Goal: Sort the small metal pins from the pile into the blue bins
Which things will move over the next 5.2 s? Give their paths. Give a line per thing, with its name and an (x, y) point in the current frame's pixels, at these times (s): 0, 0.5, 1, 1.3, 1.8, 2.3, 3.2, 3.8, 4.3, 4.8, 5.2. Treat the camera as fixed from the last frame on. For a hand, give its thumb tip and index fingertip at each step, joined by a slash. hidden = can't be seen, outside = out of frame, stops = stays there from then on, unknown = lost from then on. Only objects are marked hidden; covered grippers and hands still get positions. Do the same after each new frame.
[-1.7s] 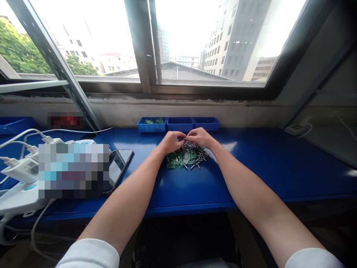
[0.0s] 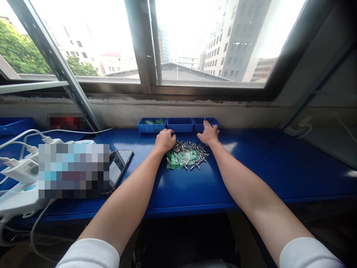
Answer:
small metal pin: hidden hidden hidden hidden hidden (183, 137) (183, 133) (192, 133) hidden hidden hidden
left hand: (175, 135)/(174, 133) (178, 137)/(174, 135) (182, 141)/(182, 142) (182, 141)/(182, 141) (182, 140)/(182, 142) (183, 137)/(183, 135) (181, 134)/(182, 135) (173, 128)/(170, 136) (171, 134)/(171, 136) (177, 137)/(177, 137) (181, 142)/(184, 141)
right hand: (199, 134)/(204, 121) (194, 134)/(194, 129) (184, 142)/(184, 143) (185, 142)/(185, 144) (185, 142)/(186, 144) (185, 137)/(186, 140) (186, 133)/(185, 134) (195, 132)/(193, 134) (200, 128)/(201, 119) (193, 137)/(192, 136) (187, 142)/(188, 143)

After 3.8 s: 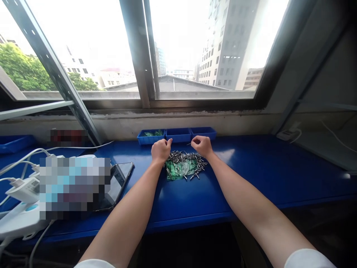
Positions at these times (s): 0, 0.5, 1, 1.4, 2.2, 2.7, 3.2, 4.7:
small metal pin: hidden hidden hidden hidden (182, 145) (181, 144) (195, 133) hidden
left hand: (171, 139)/(169, 147) (170, 145)/(170, 147) (176, 148)/(176, 147) (180, 152)/(182, 151) (180, 146)/(182, 147) (179, 145)/(180, 145) (174, 145)/(175, 143) (180, 150)/(183, 148)
right hand: (193, 142)/(191, 144) (197, 137)/(198, 129) (191, 146)/(190, 146) (185, 152)/(187, 153) (182, 146)/(184, 146) (184, 145)/(183, 144) (195, 141)/(196, 135) (182, 153)/(183, 153)

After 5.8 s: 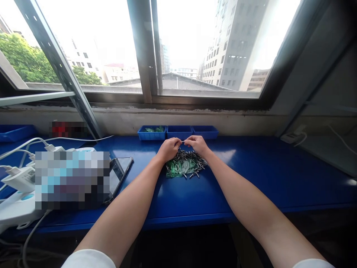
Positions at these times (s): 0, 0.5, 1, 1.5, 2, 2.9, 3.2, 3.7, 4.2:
small metal pin: (183, 141) (182, 139) (202, 128) (203, 127) hidden hidden hidden hidden hidden
left hand: (181, 142)/(183, 144) (179, 141)/(180, 140) (176, 143)/(175, 140) (176, 144)/(176, 143) (176, 145)/(176, 144) (179, 148)/(179, 148) stops
right hand: (185, 141)/(185, 142) (187, 140)/(185, 139) (200, 139)/(202, 130) (199, 141)/(202, 131) (198, 142)/(202, 130) (182, 148)/(183, 150) (181, 148)/(184, 150) (184, 149)/(183, 149) (184, 150)/(184, 151)

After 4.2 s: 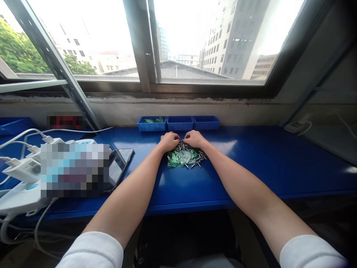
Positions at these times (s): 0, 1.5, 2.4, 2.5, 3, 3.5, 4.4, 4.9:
small metal pin: hidden (182, 132) (201, 118) (205, 117) hidden hidden hidden hidden
left hand: (179, 140)/(181, 142) (179, 131)/(180, 136) (174, 133)/(175, 135) (174, 134)/(175, 135) (184, 138)/(181, 141) (174, 138)/(177, 137) stops
right hand: (185, 141)/(184, 142) (186, 127)/(185, 131) (200, 127)/(202, 119) (201, 128)/(205, 119) (201, 131)/(207, 120) (204, 130)/(210, 121) (183, 141)/(184, 142) (185, 132)/(188, 140)

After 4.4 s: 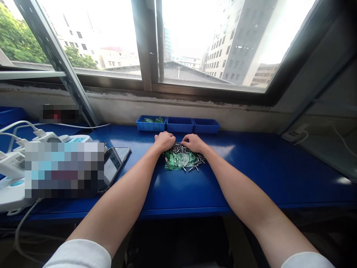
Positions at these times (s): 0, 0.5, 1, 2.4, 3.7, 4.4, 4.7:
small metal pin: (179, 143) (182, 138) (185, 134) (203, 120) hidden hidden hidden
left hand: (173, 138)/(175, 141) (174, 137)/(176, 141) (187, 141)/(186, 138) (171, 126)/(170, 131) (176, 137)/(175, 138) (178, 141)/(181, 143) (180, 136)/(182, 133)
right hand: (181, 143)/(183, 145) (185, 134)/(187, 142) (185, 130)/(188, 141) (200, 130)/(202, 123) (200, 134)/(206, 123) (183, 144)/(182, 145) (185, 136)/(185, 140)

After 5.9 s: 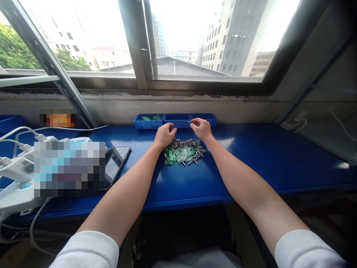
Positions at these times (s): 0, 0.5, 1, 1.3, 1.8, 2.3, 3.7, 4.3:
left hand: (176, 129)/(175, 127) (174, 132)/(175, 132) (178, 138)/(179, 138) (178, 138)/(179, 140) (180, 132)/(181, 131) (177, 129)/(179, 132) (172, 134)/(176, 133) (173, 137)/(179, 134)
right hand: (191, 124)/(190, 123) (196, 132)/(200, 118) (179, 139)/(179, 140) (181, 140)/(181, 141) (182, 128)/(183, 135) (182, 126)/(182, 130) (182, 138)/(181, 137) (180, 140)/(182, 141)

